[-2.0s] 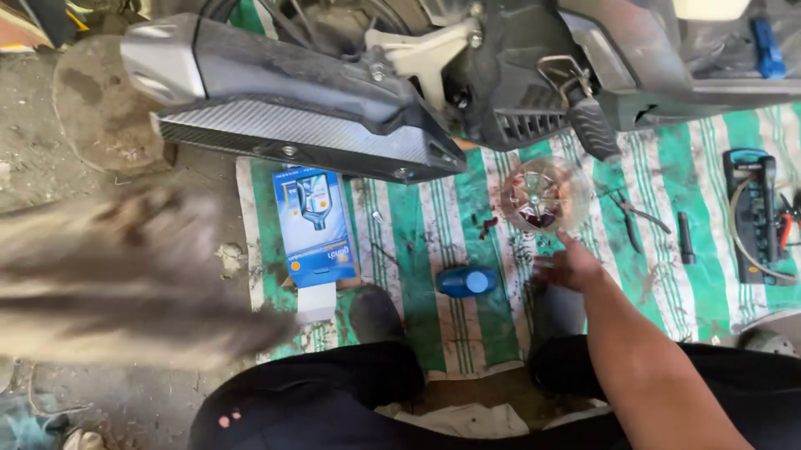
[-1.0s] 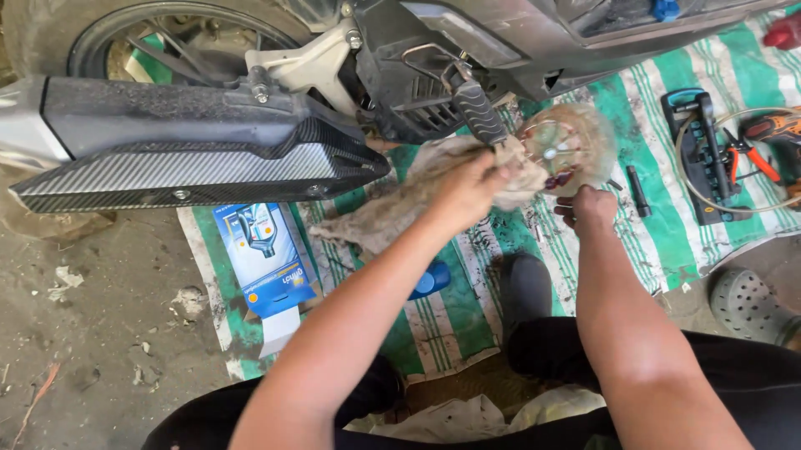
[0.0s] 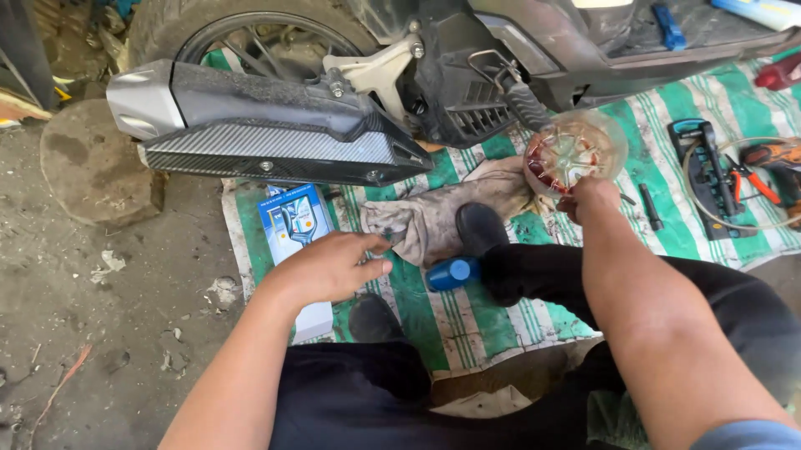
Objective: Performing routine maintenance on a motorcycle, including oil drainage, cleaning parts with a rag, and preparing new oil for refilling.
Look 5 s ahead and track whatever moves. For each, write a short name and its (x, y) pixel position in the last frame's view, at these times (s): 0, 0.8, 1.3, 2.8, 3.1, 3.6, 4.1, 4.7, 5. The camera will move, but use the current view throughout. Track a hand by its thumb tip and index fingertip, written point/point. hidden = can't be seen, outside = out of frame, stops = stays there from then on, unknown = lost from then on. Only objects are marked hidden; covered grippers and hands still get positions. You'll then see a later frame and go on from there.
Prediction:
clear plastic oil catch container: (576, 155) (600, 161) (589, 160) (603, 154) (587, 151) (620, 157) (579, 156) (604, 170) (602, 175)
left hand: (381, 263)/(381, 251) (373, 247)/(374, 236) (374, 248)/(375, 232) (376, 236)/(373, 223) (385, 241)/(380, 225) (385, 243)/(381, 224) (386, 244)/(383, 226) (388, 248)/(380, 234) (378, 253)/(373, 244)
right hand: (588, 184)/(576, 192) (610, 196)/(601, 199) (596, 191)/(587, 201) (612, 191)/(606, 192) (602, 185)/(590, 191) (633, 194)/(625, 188) (600, 179)/(593, 177) (624, 196)/(614, 201) (622, 193)/(616, 207)

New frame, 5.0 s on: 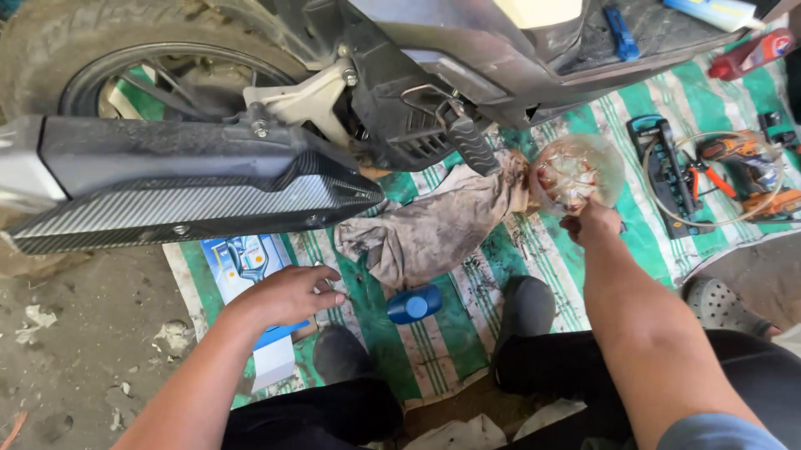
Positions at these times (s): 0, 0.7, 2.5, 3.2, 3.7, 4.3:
dirty beige rag: (436, 225) (436, 225) (436, 225) (424, 226) (442, 224) (265, 305)
clear plastic oil catch container: (576, 175) (588, 203) hidden hidden hidden hidden
left hand: (339, 295)/(335, 279) (343, 307)/(341, 285) (350, 342)/(343, 318) (392, 329)/(388, 281) (378, 264)/(373, 262) (240, 294)/(222, 291)
right hand: (597, 192)/(592, 207) (664, 194)/(656, 215) unknown

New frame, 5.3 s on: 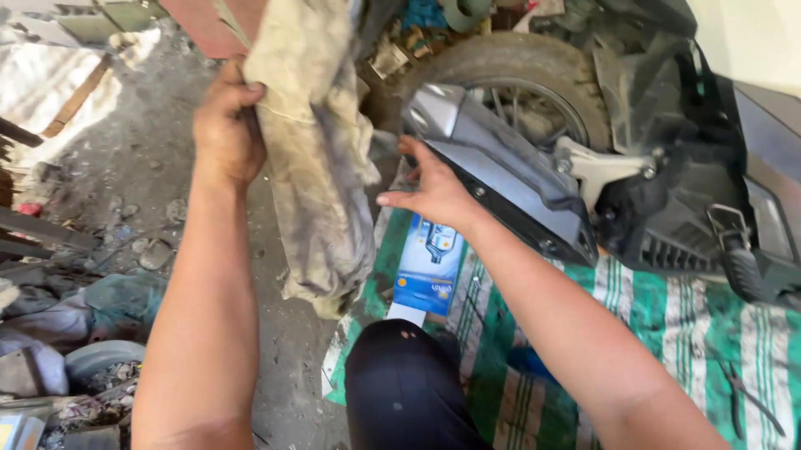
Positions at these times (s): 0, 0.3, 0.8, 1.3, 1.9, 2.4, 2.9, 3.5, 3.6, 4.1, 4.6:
dirty beige rag: (313, 150) (308, 180) (342, 179) (330, 194) (305, 226) (268, 109) outside (375, 64) (376, 60) (373, 9) (416, 44)
left hand: (250, 97)/(258, 78) (249, 113)/(256, 103) (279, 164)/(255, 169) (342, 247)/(330, 240) (294, 298)/(281, 285) (179, 122)/(168, 108) outside outside outside outside outside
right hand: (387, 204)/(403, 141) (358, 180)/(357, 174) (310, 108)/(310, 102) (291, 133)/(302, 138) (264, 79)/(257, 86) outside unknown

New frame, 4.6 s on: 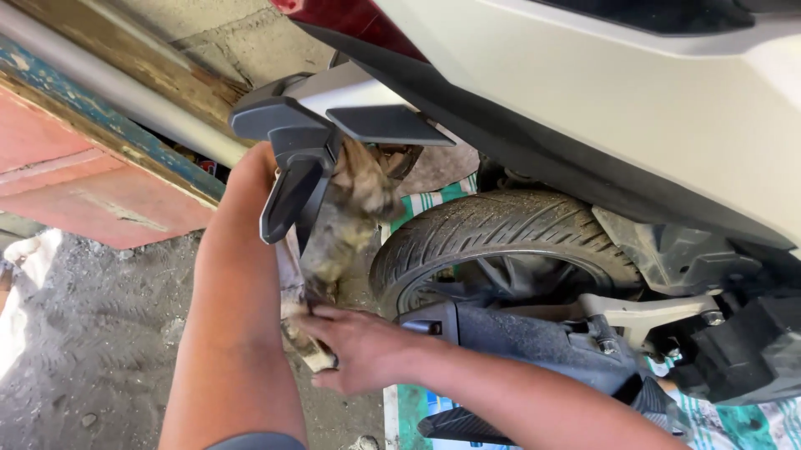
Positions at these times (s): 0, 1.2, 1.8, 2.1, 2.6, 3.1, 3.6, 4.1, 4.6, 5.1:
dirty beige rag: (332, 231) (313, 262) outside stops
left hand: (300, 136)/(299, 140) (342, 255)/(332, 267) outside (402, 444)/(395, 440) outside outside outside outside outside outside
right hand: (321, 375)/(299, 319) (368, 230)/(367, 207) outside outside outside/(607, 443) outside/(598, 446) outside outside outside outside

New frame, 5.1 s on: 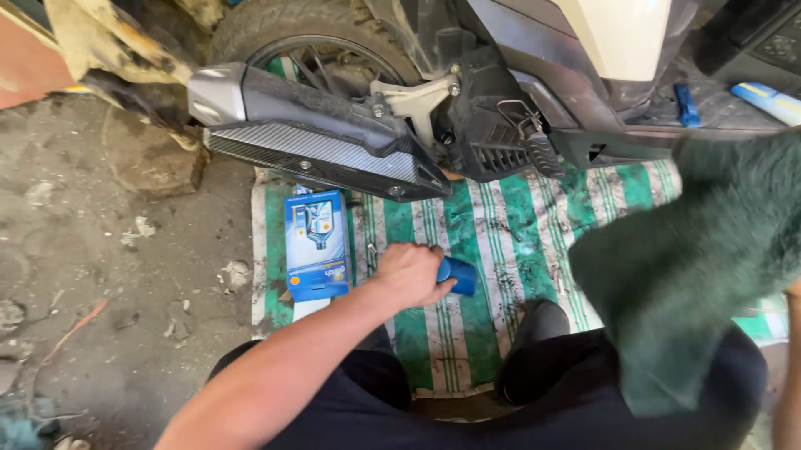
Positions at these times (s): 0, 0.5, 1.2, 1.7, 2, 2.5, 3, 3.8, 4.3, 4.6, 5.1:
blue oil bottle: (456, 275) (418, 267) (427, 303) (436, 342) (466, 317) (456, 293) (463, 269) (466, 266) (457, 276) (425, 277) (381, 250)
blue cardboard oil box: (318, 245) (318, 245) (318, 245) (318, 245) (318, 245) (318, 245) (314, 233) (409, 261) (404, 288) (395, 295) (382, 285)
dark green cloth: (688, 262) (437, 266) (468, 359) (491, 388) (530, 353) (544, 324) (544, 296) (515, 307) (484, 307) (467, 307) (441, 307)
left hand: (448, 280)/(427, 265) (440, 277)/(410, 253) (446, 268)/(398, 252) (412, 292)/(381, 279) (300, 317)/(284, 295) (313, 331)/(310, 326) (298, 269)/(295, 268) (389, 271)/(396, 258) (390, 323)/(382, 314) (379, 327)/(371, 324) (360, 323)/(348, 321)
right hand: outside/(774, 189) (424, 318)/(441, 250) (423, 315)/(434, 248) (443, 350)/(436, 288) (488, 317)/(511, 265) (511, 287)/(523, 275) (518, 265)/(526, 249) (504, 251)/(516, 226) (463, 276)/(497, 240) (427, 275)/(451, 239) (389, 250)/(411, 213)

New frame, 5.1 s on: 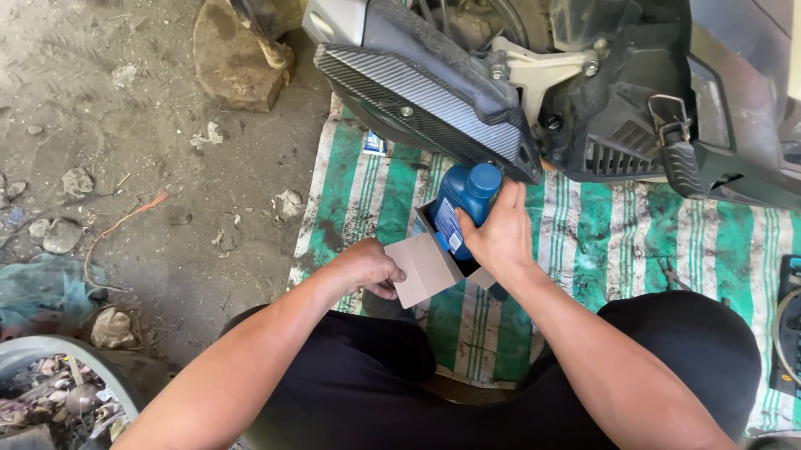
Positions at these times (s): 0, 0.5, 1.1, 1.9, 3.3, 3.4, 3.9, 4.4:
blue oil bottle: (464, 210) (448, 232) (439, 243) hidden hidden hidden hidden hidden
blue cardboard oil box: (441, 247) (439, 244) (435, 242) (451, 230) (453, 225) (451, 228) (284, 229) (84, 402)
dark green cloth: (498, 291) (486, 287) (516, 278) (501, 265) (491, 272) (490, 279) (499, 229) hidden
left hand: (405, 278)/(392, 272) (399, 276)/(387, 269) (410, 246)/(399, 246) (388, 258)/(377, 250) (463, 225)/(439, 235) (460, 224)/(452, 236) (247, 235)/(263, 229) (31, 412)/(29, 412)
right hand: (462, 214)/(500, 182) (455, 230)/(486, 215) (476, 233)/(499, 236) (458, 243)/(483, 223) (460, 234)/(486, 235) (462, 230)/(484, 234) (495, 203)/(499, 191) unknown

